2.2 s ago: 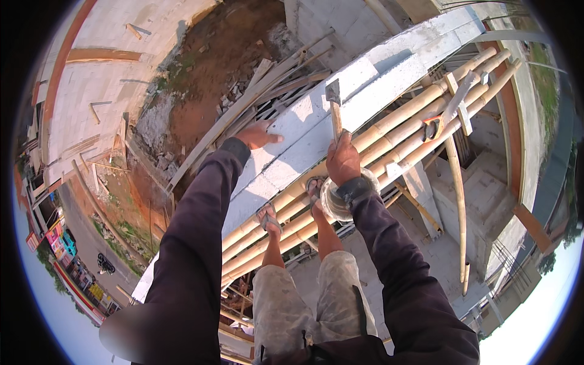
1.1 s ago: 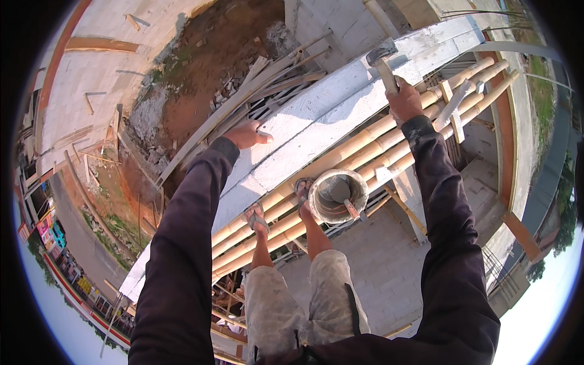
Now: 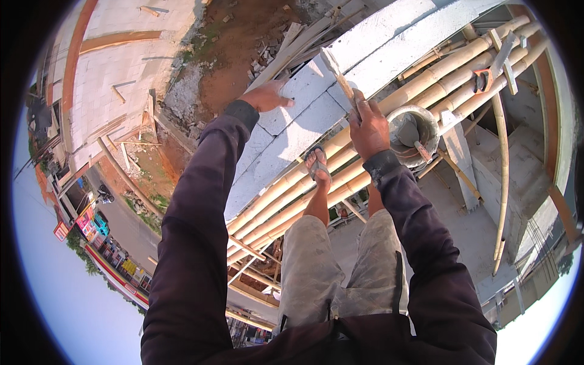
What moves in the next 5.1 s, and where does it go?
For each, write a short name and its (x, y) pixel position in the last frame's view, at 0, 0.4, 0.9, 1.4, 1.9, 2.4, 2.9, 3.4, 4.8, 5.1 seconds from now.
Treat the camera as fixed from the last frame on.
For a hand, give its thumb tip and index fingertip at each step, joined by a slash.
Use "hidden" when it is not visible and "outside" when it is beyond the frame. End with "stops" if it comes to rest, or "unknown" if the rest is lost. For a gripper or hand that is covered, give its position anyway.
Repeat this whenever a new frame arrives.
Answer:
wooden-handled hammer: (341, 80) (314, 107) (304, 119) (311, 111) (401, 122) (444, 101) (454, 35) outside outside hidden
hand saw with orange handle: (497, 62) (497, 62) (497, 62) (497, 62) (497, 62) (497, 62) (497, 62) (497, 62) (399, 110) (364, 121)
left hand: (287, 101)/(286, 82) (276, 114)/(281, 98) (274, 116)/(275, 98) (275, 120)/(277, 97) (297, 89)/(290, 61) (404, 66)/(403, 33) (398, 68)/(394, 36) (389, 73)/(386, 37) (305, 141)/(300, 110) (313, 111)/(299, 83)
right hand: (354, 113)/(354, 91) (332, 139)/(332, 118) (322, 147)/(319, 127) (326, 140)/(326, 121) (378, 148)/(386, 146) (429, 121)/(436, 117) (446, 56)/(455, 52) (486, 16)/(489, 14) (381, 209)/(397, 196) (355, 220)/(369, 208)

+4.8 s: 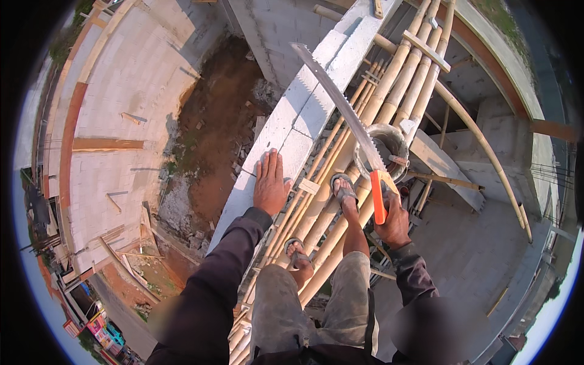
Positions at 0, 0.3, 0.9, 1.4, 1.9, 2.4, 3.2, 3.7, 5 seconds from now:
hand saw with orange handle: (356, 128) (333, 152) (308, 150) (302, 142) (319, 149) (327, 121) (354, 72) (351, 65) (359, 59)
left hand: (290, 182)/(277, 156) (288, 153)/(270, 133) unknown
right hand: (379, 212)/(386, 191) (362, 238)/(369, 219) (342, 221)/(339, 200) (341, 212)/(337, 192) (362, 211)/(357, 187) (373, 183)/(370, 176) (386, 106)/(382, 102) (379, 98)/(375, 94) (383, 89)/(380, 86)

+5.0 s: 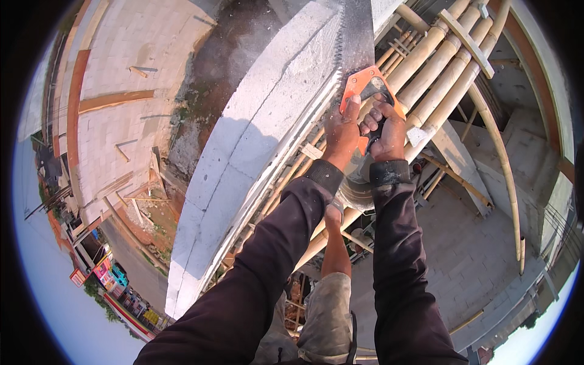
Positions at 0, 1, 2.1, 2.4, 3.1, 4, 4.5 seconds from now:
hand saw with orange handle: (358, 44) (309, 110) (333, 77) (376, 21) (341, 64) (327, 78) (317, 96)
mortar bucket with trowel: (359, 185) (367, 173) (439, 92) stops
left hand: (355, 98)/(360, 113) (284, 187)/(296, 202) (333, 155)/(333, 157) (377, 66)/(377, 74) (330, 120)/(337, 129) (319, 128)/(327, 141) (307, 166)/(316, 169)
right hand: (379, 104)/(376, 96) (370, 186)/(373, 171) (436, 132)/(422, 128) (397, 55)/(401, 49) (353, 110)/(359, 97) (340, 115)/(349, 100) (328, 156)/(336, 138)

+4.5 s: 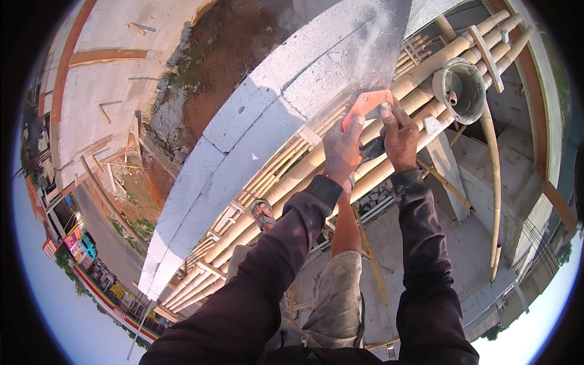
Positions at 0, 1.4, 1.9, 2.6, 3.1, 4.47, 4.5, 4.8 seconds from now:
hand saw with orange handle: (381, 57) (359, 84) (373, 70) (345, 101) (340, 106) (327, 141) (327, 138) (330, 112)
left hand: (357, 121)/(358, 128) (346, 143)/(346, 147) (362, 123)/(363, 129) (335, 164)/(339, 165) (335, 175)/(340, 175) (320, 199)/(326, 196) (320, 207)/(326, 203) (317, 178)/(321, 178)
right hand: (383, 114)/(387, 101) (367, 155)/(363, 146) (378, 135)/(374, 130) (357, 171)/(355, 163) (359, 184)/(358, 163) (339, 208)/(337, 192) (338, 217)/(337, 195) (340, 184)/(336, 182)

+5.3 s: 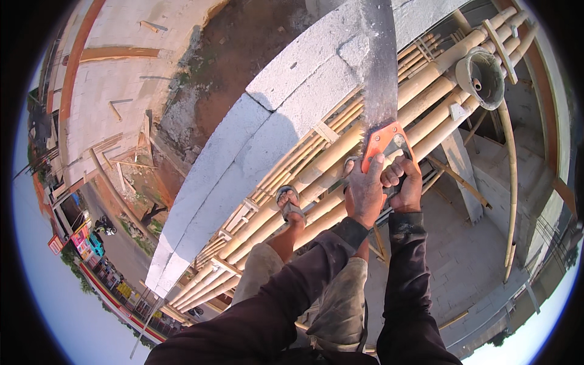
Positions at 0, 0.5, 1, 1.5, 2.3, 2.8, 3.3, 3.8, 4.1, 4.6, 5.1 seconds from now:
hand saw with orange handle: (381, 84) (373, 114) (366, 120) (371, 116) (369, 114) (358, 133) (366, 113) (370, 121) (373, 59) (368, 80) (364, 103)
left hand: (379, 158)/(379, 154) (357, 192)/(358, 191) (342, 202)/(346, 201) (351, 204)/(357, 197) (358, 188)/(363, 188) (338, 207)/(341, 204) (343, 181)/(354, 191) (363, 195)/(366, 190) (378, 118)/(382, 123) (367, 148)/(369, 151) (356, 181)/(355, 181)
right hand: (402, 160)/(397, 154) (376, 199)/(369, 184) (362, 213)/(360, 207) (374, 210)/(372, 200) (380, 193)/(375, 181) (354, 213)/(353, 221) (371, 198)/(373, 181) (384, 199)/(380, 182) (403, 119)/(398, 109) (391, 151)/(386, 142) (380, 182)/(373, 170)

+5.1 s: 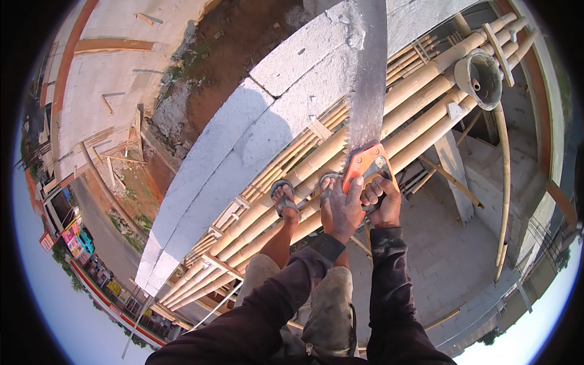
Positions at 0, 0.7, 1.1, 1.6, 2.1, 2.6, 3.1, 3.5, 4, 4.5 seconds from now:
hand saw with orange handle: (368, 96) (438, 29) (387, 71) (376, 89) (399, 64) (431, 49) (374, 75) (446, 18) (408, 55) (477, 10)
left hand: (358, 174)/(356, 174) (424, 71)/(422, 80) (381, 156)/(378, 161) (372, 155)/(373, 160) (387, 119)/(387, 125) (409, 102)/(409, 107) (371, 151)/(372, 156) (430, 44)/(430, 57) (405, 140)/(400, 145) (470, 31)/(466, 46)
right hand: (383, 175)/(375, 163) (436, 84)/(433, 79) (403, 159)/(398, 148) (389, 167)/(385, 158) (409, 133)/(404, 122) (427, 117)/(424, 106) (391, 162)/(386, 154) (448, 56)/(447, 56) (428, 144)/(421, 135) (481, 49)/(483, 55)

